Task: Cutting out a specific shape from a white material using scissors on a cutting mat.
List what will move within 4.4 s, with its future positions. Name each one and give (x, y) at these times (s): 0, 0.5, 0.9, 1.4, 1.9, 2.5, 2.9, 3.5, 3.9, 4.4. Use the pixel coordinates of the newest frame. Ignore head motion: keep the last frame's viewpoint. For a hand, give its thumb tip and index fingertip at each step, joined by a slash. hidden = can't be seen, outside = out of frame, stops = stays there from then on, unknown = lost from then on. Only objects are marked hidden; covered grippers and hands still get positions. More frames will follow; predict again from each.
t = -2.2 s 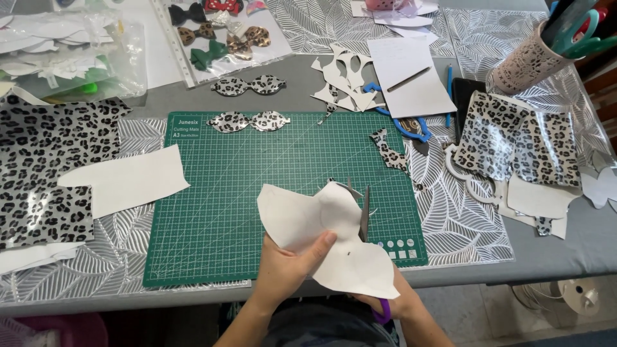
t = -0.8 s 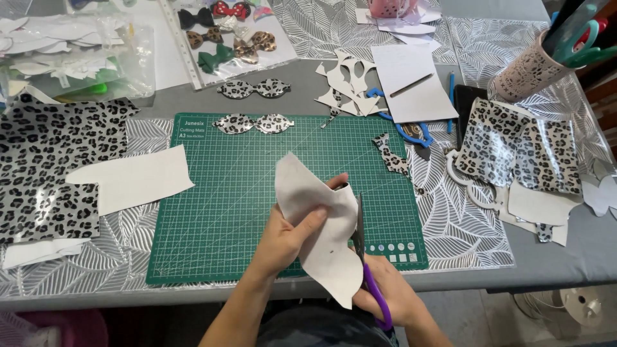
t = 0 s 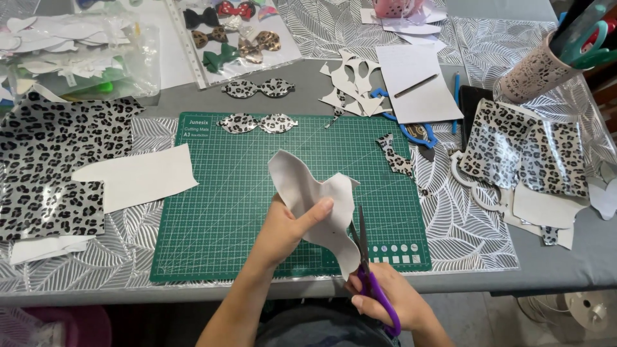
purple-handled scissors: (367, 270) (369, 255) (369, 255) (368, 259) (369, 260) (368, 265) stops
white-backed leopard-print piece: (318, 210) (328, 220) stops
left hand: (332, 204)/(331, 200) (343, 218)/(337, 214) (341, 219)/(333, 219) (339, 220)/(332, 214) (345, 222)/(342, 194) (342, 226)/(340, 198) (347, 229)/(342, 191) (343, 228)/(339, 199) (342, 232)/(340, 201) (346, 225)/(339, 223)
right hand: (350, 296)/(364, 296) (347, 280)/(349, 293) (345, 281)/(347, 290) (348, 284)/(353, 287) (350, 287)/(353, 287) (349, 287)/(364, 294) (353, 293)/(363, 286) (352, 294)/(373, 293) stops

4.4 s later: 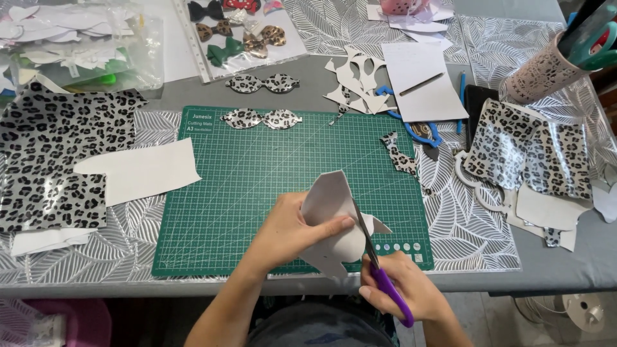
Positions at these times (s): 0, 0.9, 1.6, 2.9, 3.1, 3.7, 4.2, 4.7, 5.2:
purple-handled scissors: (374, 263) (371, 252) (407, 222) (358, 261) (356, 254) (359, 251) (361, 251) (362, 252) (362, 256)
white-backed leopard-print piece: (332, 220) (342, 240) (328, 230) (301, 205) (311, 203) (317, 204) (319, 203) (352, 191) (343, 193)
left hand: (351, 222)/(343, 220) (358, 223)/(356, 221) (351, 232)/(341, 189) (338, 205)/(349, 203) (344, 210)/(354, 209) (348, 214)/(356, 207) (351, 216)/(364, 217) (343, 217)/(345, 206) (341, 217)/(342, 215)
right hand: (357, 288)/(377, 291) (345, 275)/(358, 286) (379, 239)/(374, 239) (345, 289)/(348, 283) (341, 281)/(346, 277) (347, 280)/(348, 279) (344, 279)/(352, 282) (342, 277)/(353, 281) (356, 290)/(363, 282)

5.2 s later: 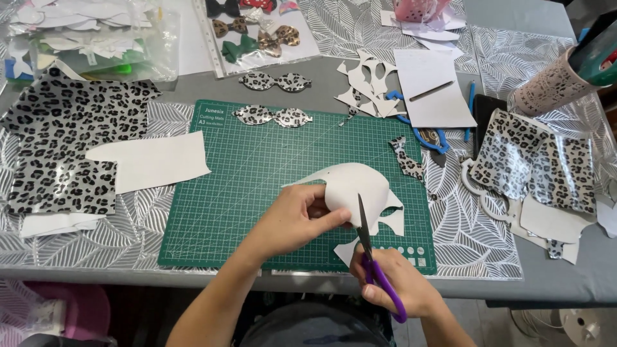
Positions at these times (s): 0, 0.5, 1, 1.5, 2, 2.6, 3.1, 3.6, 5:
left hand: (350, 216)/(350, 214) (350, 220)/(349, 220) (350, 220)/(346, 219) (357, 224)/(358, 218) (355, 227)/(353, 225) (356, 223)/(355, 220) (361, 222)/(349, 235) (355, 215)/(337, 234) (356, 219)/(322, 236)
right hand: (362, 289)/(367, 282) (362, 288)/(371, 285) (359, 289)/(372, 286) (360, 286)/(361, 284) (357, 286)/(354, 282) (352, 281)/(355, 286) (358, 280)/(357, 278) (355, 283)/(364, 286) (362, 286)/(366, 286)

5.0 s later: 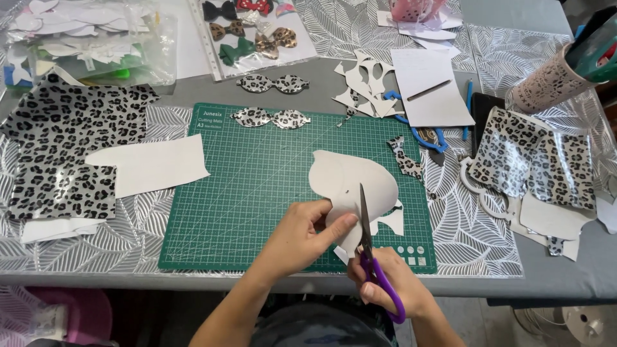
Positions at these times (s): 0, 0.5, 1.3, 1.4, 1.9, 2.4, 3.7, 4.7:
white-backed leopard-print piece: (352, 193) (359, 188) (364, 198) (365, 199) (366, 210) (368, 211) (343, 195) (354, 210)
left hand: (354, 219)/(321, 236) (352, 210)/(351, 218) (354, 215)/(341, 232) (351, 212)/(354, 220) (354, 218)/(351, 234) (355, 223)/(354, 234) (350, 215)/(346, 231) (349, 220)/(356, 214)
right hand: (360, 285)/(365, 285) (358, 281)/(366, 284) (358, 282)/(367, 282) (357, 281)/(367, 283) (362, 283)/(370, 280) (362, 285)/(375, 282) (346, 283)/(358, 282) (339, 279)/(345, 279)

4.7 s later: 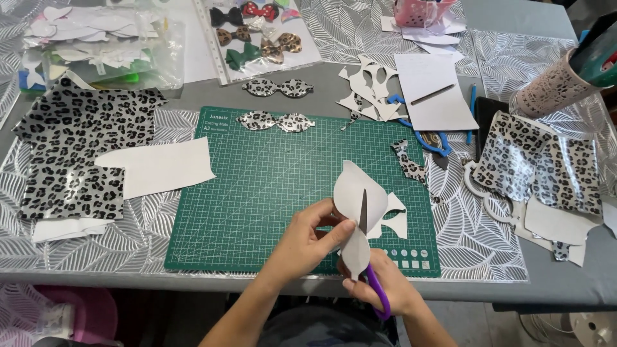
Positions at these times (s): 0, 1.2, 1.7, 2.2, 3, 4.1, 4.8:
purple-handled scissors: (365, 256) (364, 255) (366, 248) (366, 247) (366, 248) (363, 242) (361, 245)
white-backed leopard-print piece: (357, 212) (356, 212) (360, 211) (363, 214) (361, 220) (355, 230) (343, 225)
left hand: (352, 222)/(359, 216) (353, 221)/(361, 214) (353, 211)/(359, 202) (353, 215)/(357, 214) (359, 213)/(356, 228) (351, 214)/(340, 234) (350, 209)/(337, 231)
right hand: (342, 281)/(348, 281) (338, 274)/(349, 290) (343, 275)/(350, 270) (340, 275)/(343, 271) (342, 273)/(345, 272) (361, 294)/(345, 286) (342, 270)/(352, 282)

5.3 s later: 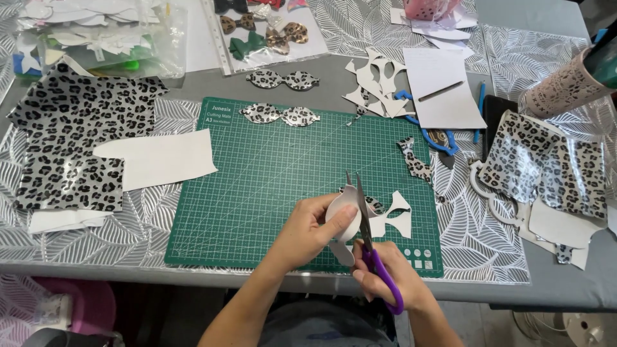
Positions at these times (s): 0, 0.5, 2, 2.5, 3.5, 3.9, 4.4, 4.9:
purple-handled scissors: (368, 244) (368, 241) (371, 244) (369, 240) (373, 241) (373, 240) (384, 229) (408, 225)
white-backed leopard-print piece: (343, 224) (349, 214) (350, 220) (358, 225) (336, 207) (334, 209) (338, 200) (280, 113)
left hand: (356, 211)/(347, 230) (355, 208)/(346, 227) (356, 204)/(357, 214) (363, 207)/(365, 211) (353, 201)/(350, 206) (359, 210)/(355, 213) (360, 193)/(354, 201) (308, 120)/(299, 98)
right hand: (351, 275)/(366, 277) (350, 271)/(361, 268) (354, 274)/(368, 273) (345, 264)/(352, 270) (359, 270)/(369, 263) (359, 267)/(372, 265) (363, 249)/(380, 257) (383, 247)/(395, 252)

